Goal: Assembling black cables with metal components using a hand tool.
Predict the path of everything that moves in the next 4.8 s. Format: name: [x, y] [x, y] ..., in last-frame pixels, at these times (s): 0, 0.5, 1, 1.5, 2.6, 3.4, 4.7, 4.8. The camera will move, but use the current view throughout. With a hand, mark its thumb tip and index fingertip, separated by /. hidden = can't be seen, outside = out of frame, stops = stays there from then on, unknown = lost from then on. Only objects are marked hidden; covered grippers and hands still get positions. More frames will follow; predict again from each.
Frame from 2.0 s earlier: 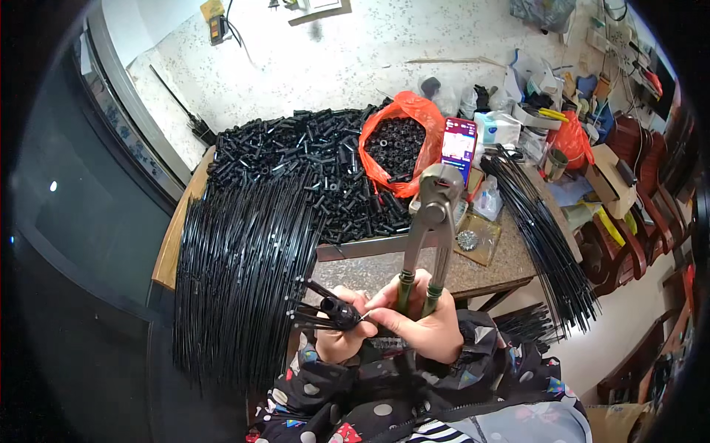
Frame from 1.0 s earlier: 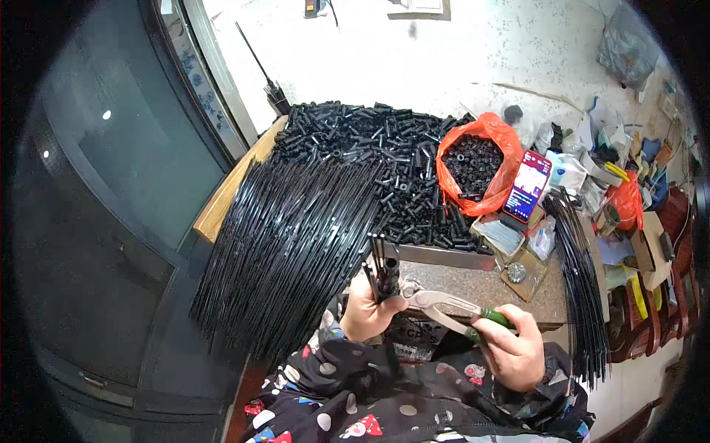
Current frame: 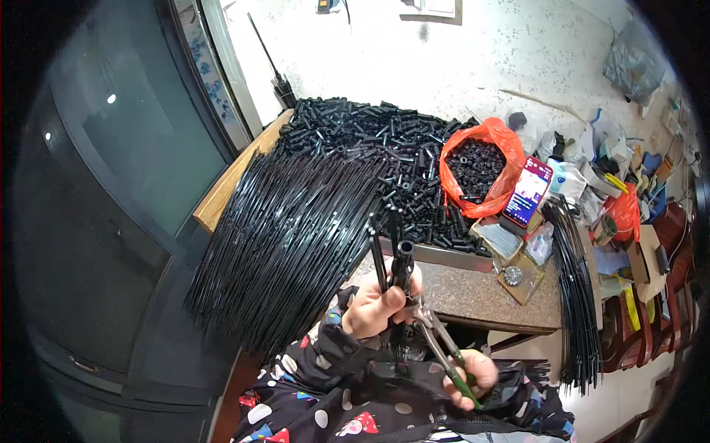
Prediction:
green-handled metal pincers: [440, 346] [391, 341] [452, 343] [454, 344] [433, 328] [491, 270] [514, 308] [514, 331]
black rib bundle with plastic hub: [397, 288] [331, 271] [414, 283] [412, 279] [410, 277] [411, 281] [432, 314] [429, 314]
left hand: [400, 305]/[425, 290] [354, 297]/[367, 288] [453, 343]/[448, 296] [457, 325]/[442, 283] [449, 303]/[439, 284] [447, 310]/[439, 279] [461, 356]/[457, 306] [464, 351]/[448, 296]
right hand: [464, 373]/[459, 386] [413, 400]/[405, 405] [469, 403]/[453, 396] [476, 377]/[460, 386] [427, 368]/[429, 367] [516, 296]/[515, 283] [448, 343]/[466, 328] [444, 349]/[465, 333]

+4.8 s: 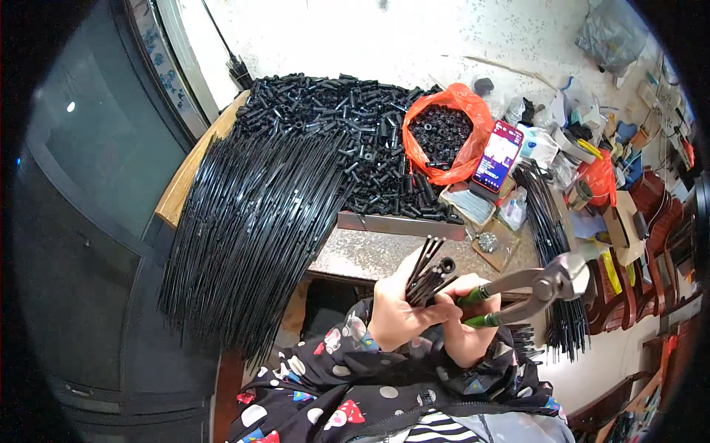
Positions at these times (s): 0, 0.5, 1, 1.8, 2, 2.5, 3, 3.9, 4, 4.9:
green-handled metal pincers: [519, 296] [526, 278] [515, 302] [471, 320] [501, 291] [500, 244] [433, 318] [437, 312] [436, 312] [483, 265]
black rib bundle with plastic hub: [425, 285] [432, 280] [413, 284] [409, 272] [412, 273] [420, 284] [381, 265] [381, 265] [386, 264] [410, 262]
left hand: [465, 322]/[441, 264] [468, 317]/[444, 261] [455, 317]/[439, 266] [450, 299]/[434, 263] [451, 302]/[441, 265] [460, 329]/[464, 281] [436, 302]/[425, 267] [440, 286]/[420, 278] [441, 284]/[421, 284] [235, 245]/[263, 257]
right hand: [448, 321]/[467, 302] [450, 308]/[471, 290] [441, 312]/[454, 299] [433, 317]/[444, 292] [437, 307]/[452, 296] [444, 298]/[459, 278] [454, 353]/[433, 329] [447, 344]/[438, 309] [446, 348]/[435, 314] [505, 291]/[509, 267]

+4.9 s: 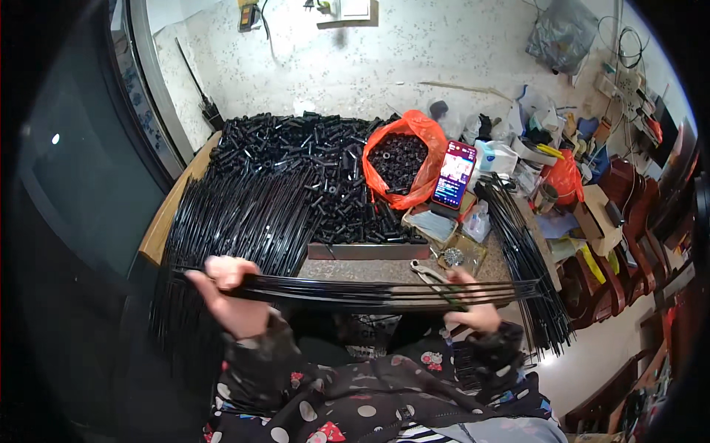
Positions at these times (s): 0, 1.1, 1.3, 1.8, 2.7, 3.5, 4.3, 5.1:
black rib bundle with plastic hub: [361, 291] [391, 303] [409, 283] [419, 278] [370, 320] [397, 307] [387, 324] [379, 311]
round black plastic cap: hidden hidden hidden [386, 160] [376, 285] [404, 276] [388, 309] [375, 294]
left hand: [201, 286]/[226, 295] [404, 315]/[391, 313] [412, 268]/[417, 259] [390, 185]/[389, 182] [371, 295]/[380, 287] [399, 299]/[393, 291] [397, 322]/[406, 304] [376, 312]/[390, 303]
right hand: [464, 307]/[465, 284] [419, 306]/[417, 300] [445, 273]/[440, 272] [450, 264]/[446, 260] [402, 305]/[405, 293] [418, 297]/[413, 280] [401, 331]/[410, 299] [403, 318]/[406, 302]

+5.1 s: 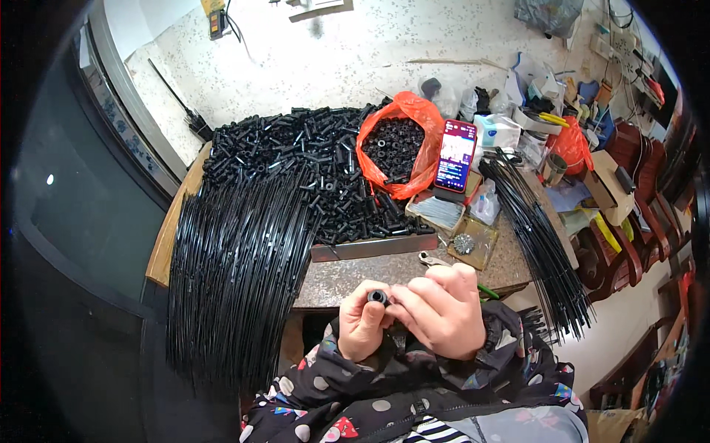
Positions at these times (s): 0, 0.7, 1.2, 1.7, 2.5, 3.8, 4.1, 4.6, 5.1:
green-handled metal pincers: [457, 275] [434, 287] [394, 306] [395, 324] [416, 342] [403, 320] [449, 236] [452, 233] [462, 246]
black rib bundle with plastic hub: [383, 316] [372, 321] [330, 316] [336, 314] [357, 307] [357, 306] [348, 308] [367, 306] [401, 312]
round black plastic cap: [377, 298] [370, 308] [351, 304] [330, 299] [353, 292] [353, 295] [346, 300] [365, 298] [400, 300]
left hand: [379, 319]/[395, 304] [394, 318]/[412, 304] [326, 291]/[358, 274] [371, 298]/[373, 282] [405, 339]/[389, 286] [394, 301]/[380, 282] [394, 313]/[373, 283] [408, 314]/[397, 291] [445, 315]/[424, 272]
right hand: [409, 321]/[410, 305] [457, 328]/[452, 312] [457, 349]/[450, 336] [432, 350]/[419, 315] [446, 386]/[435, 382] [418, 350]/[417, 340] [471, 268]/[474, 253] [477, 264]/[476, 251] [426, 303]/[438, 289]

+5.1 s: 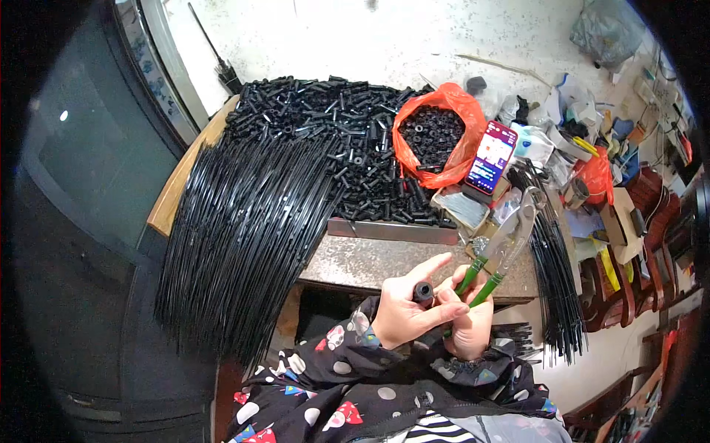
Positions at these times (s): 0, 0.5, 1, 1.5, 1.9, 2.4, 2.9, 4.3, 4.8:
green-handled metal pincers: [499, 249] [504, 271] [508, 291] [505, 314] [500, 306] [499, 308] [432, 309] [425, 323] [440, 272]
black rib bundle with plastic hub: [422, 303] [416, 308] [411, 307] [407, 307] [401, 310] [409, 307] [353, 282] [368, 295] [353, 301]
round black plastic cap: [423, 291] [416, 296] [410, 295] [407, 295] [401, 298] [410, 296] [350, 270] [363, 285] [350, 293]
left hand: [465, 315]/[452, 267] [459, 320]/[432, 267] [455, 324]/[442, 269] [452, 321]/[427, 265] [444, 322]/[431, 274] [448, 320]/[432, 271] [405, 316]/[396, 247] [417, 295]/[409, 272] [375, 315]/[409, 293]
right hand: [450, 300]/[463, 287] [442, 311]/[461, 298] [439, 319]/[453, 301] [434, 315]/[452, 304] [427, 321]/[441, 308] [429, 315]/[448, 299] [449, 352]/[437, 344] [439, 349]/[428, 316] [455, 304]/[470, 288]

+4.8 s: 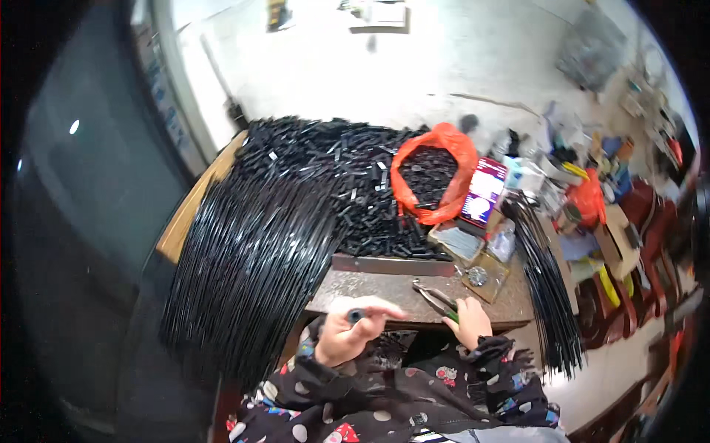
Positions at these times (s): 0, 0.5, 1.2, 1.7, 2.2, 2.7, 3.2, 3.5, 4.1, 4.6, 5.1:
black rib bundle with plastic hub: [357, 326] [369, 323] [535, 267] [537, 265] hidden hidden hidden hidden hidden hidden hidden
handful of loose black ribs: hidden hidden hidden hidden hidden [218, 263] [207, 241] [194, 166] [341, 174] [412, 193] [392, 223]
left hand: [378, 334]/[407, 318] [229, 277]/[271, 250] [328, 323]/[331, 316] [232, 280]/[230, 278] [236, 286]/[221, 277] [231, 281]/[220, 278] [212, 270]/[204, 279] [202, 197]/[202, 209] [379, 203]/[370, 207] [443, 241]/[433, 230] [414, 260]/[419, 253]
right hand: [453, 331]/[466, 316] [434, 373]/[438, 329] [552, 300]/[565, 278] [562, 295]/[573, 281] [501, 318]/[508, 298] [452, 324]/[451, 299] [448, 327]/[451, 300] [442, 329]/[443, 305] [455, 331]/[458, 307] [400, 335]/[429, 286] [404, 337]/[394, 330]

